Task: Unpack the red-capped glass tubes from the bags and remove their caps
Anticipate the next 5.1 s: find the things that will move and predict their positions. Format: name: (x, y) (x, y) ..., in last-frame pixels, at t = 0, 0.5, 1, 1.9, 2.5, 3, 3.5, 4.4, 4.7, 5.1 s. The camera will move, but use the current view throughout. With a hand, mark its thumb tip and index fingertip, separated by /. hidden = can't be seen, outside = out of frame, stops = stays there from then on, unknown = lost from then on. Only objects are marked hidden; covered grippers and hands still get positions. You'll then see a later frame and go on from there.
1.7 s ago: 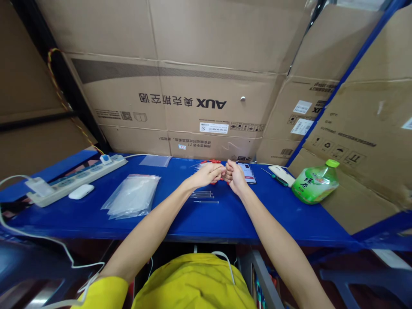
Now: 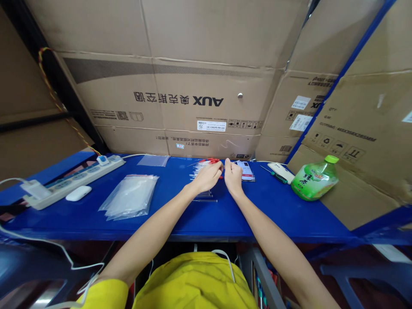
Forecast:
clear glass tube: (224, 166) (223, 165) (228, 166) (228, 166) (229, 165) (230, 163) (229, 164) (230, 164) (232, 163) (202, 176)
small red cap: hidden hidden hidden hidden hidden hidden hidden hidden (217, 162) (194, 154)
left hand: (219, 170)/(221, 174) (219, 170)/(221, 173) (223, 170)/(226, 172) (226, 166)/(225, 175) (229, 165)/(225, 175) (227, 164)/(223, 173) (224, 166)/(225, 172) (220, 172)/(221, 173) (214, 163)/(217, 162) (198, 151)/(199, 152)
right hand: (227, 159)/(224, 172) (227, 158)/(221, 172) (232, 157)/(229, 170) (232, 158)/(234, 168) (234, 155)/(234, 168) (240, 155)/(235, 169) (237, 157)/(230, 170) (240, 155)/(237, 168) (240, 155)/(237, 166) (205, 178)/(206, 179)

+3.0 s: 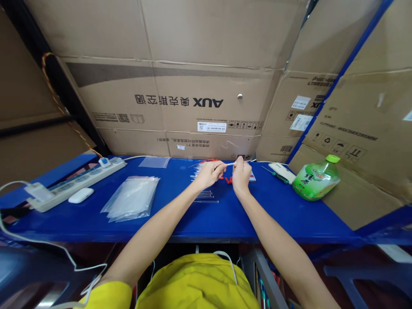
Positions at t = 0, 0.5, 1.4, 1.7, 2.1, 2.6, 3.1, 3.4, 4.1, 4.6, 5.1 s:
clear glass tube: (230, 164) (230, 165) (231, 165) (233, 164) (203, 177) (199, 191) (201, 192) (201, 192) hidden hidden hidden
small red cap: hidden hidden hidden (218, 163) (194, 155) (203, 159) (209, 163) (218, 167) (227, 173) hidden hidden
clear glass tube: hidden hidden hidden hidden hidden hidden hidden hidden hidden (209, 175) (212, 158)
small red cap: hidden hidden hidden hidden hidden hidden hidden hidden hidden (215, 174) (202, 151)
left hand: (227, 165)/(224, 174) (225, 166)/(226, 173) (221, 173)/(222, 174) (215, 164)/(218, 163) (199, 153)/(200, 153) (203, 159)/(204, 158) (210, 163)/(207, 168) (217, 168)/(215, 169) (216, 184)/(217, 182) (215, 177)/(214, 174) (209, 151)/(202, 153)
right hand: (240, 156)/(236, 170) (238, 158)/(231, 171) (241, 155)/(238, 169) (241, 155)/(238, 166) (206, 179)/(207, 179) (204, 190)/(203, 189) (211, 176)/(212, 173) (219, 171)/(220, 170) (226, 175)/(231, 177) (226, 177)/(230, 176) (220, 163)/(223, 157)

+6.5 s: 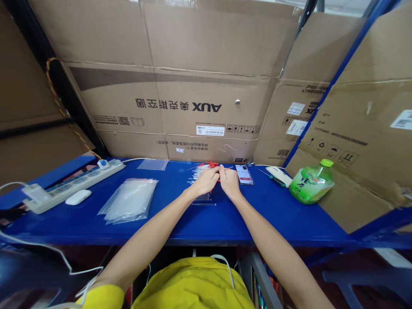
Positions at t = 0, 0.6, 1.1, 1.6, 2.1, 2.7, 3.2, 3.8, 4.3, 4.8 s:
left hand: (218, 174)/(225, 175) (222, 171)/(220, 180) (223, 170)/(220, 178) (216, 174)/(221, 177) (216, 173)/(217, 177) (216, 169)/(219, 171) (216, 174)/(217, 177) stops
right hand: (220, 165)/(217, 179) (222, 162)/(228, 174) (224, 162)/(227, 176) (219, 167)/(217, 178) (220, 165)/(219, 177) (220, 163)/(224, 176) stops

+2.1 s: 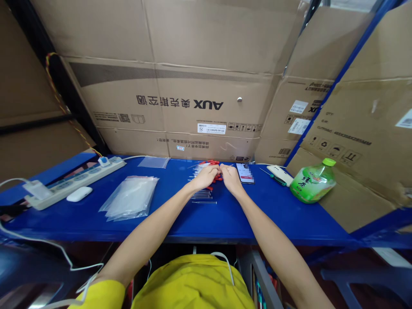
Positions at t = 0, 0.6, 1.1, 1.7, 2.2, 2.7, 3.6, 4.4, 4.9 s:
right hand: (221, 163)/(220, 176) (221, 162)/(224, 174) (220, 165)/(225, 176) (220, 165)/(225, 174) (222, 162)/(225, 175) (221, 163)/(223, 175) (221, 163)/(225, 176) (223, 162)/(229, 176) (221, 162)/(224, 176)

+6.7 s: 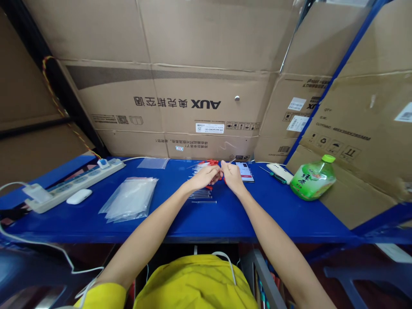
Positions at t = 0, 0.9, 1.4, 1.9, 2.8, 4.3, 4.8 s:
clear glass tube: (221, 168) (224, 168) (225, 167) (224, 168) (240, 157) (197, 183) (199, 194)
left hand: (221, 169)/(220, 177) (223, 171)/(221, 175) (226, 168)/(225, 174) (221, 171)/(220, 177) (213, 172)/(212, 172) (206, 171)/(206, 170) (215, 172)/(211, 171)
right hand: (222, 161)/(222, 176) (225, 158)/(226, 172) (227, 157)/(230, 170) (225, 159)/(225, 175) (245, 152)/(241, 156) (201, 184)/(200, 184) (218, 171)/(219, 168)

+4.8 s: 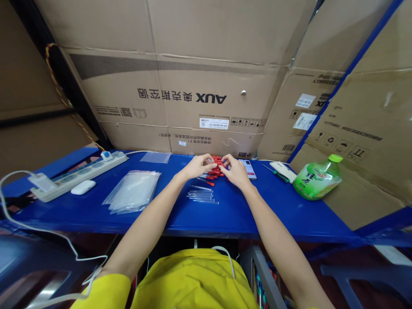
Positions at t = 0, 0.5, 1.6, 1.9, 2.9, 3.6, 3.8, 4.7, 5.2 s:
small red cap: (218, 164) (224, 173) hidden hidden hidden hidden hidden hidden hidden
red-capped glass tube: (206, 181) (207, 182) (215, 154) (222, 162) (220, 163) (222, 162) stops
left hand: (218, 167)/(214, 167) (212, 186)/(213, 184) (211, 153)/(205, 151) (217, 164)/(218, 162) (218, 168)/(225, 171) (220, 168)/(224, 170) (220, 168)/(224, 169) (221, 167)/(225, 169) (221, 165)/(221, 168)
right hand: (221, 167)/(221, 164) (221, 176)/(224, 174) (225, 157)/(225, 164) (229, 155)/(228, 168) (221, 160)/(217, 172) (224, 159)/(223, 171) (225, 159)/(222, 170) (228, 156)/(225, 170) (230, 153)/(233, 168)

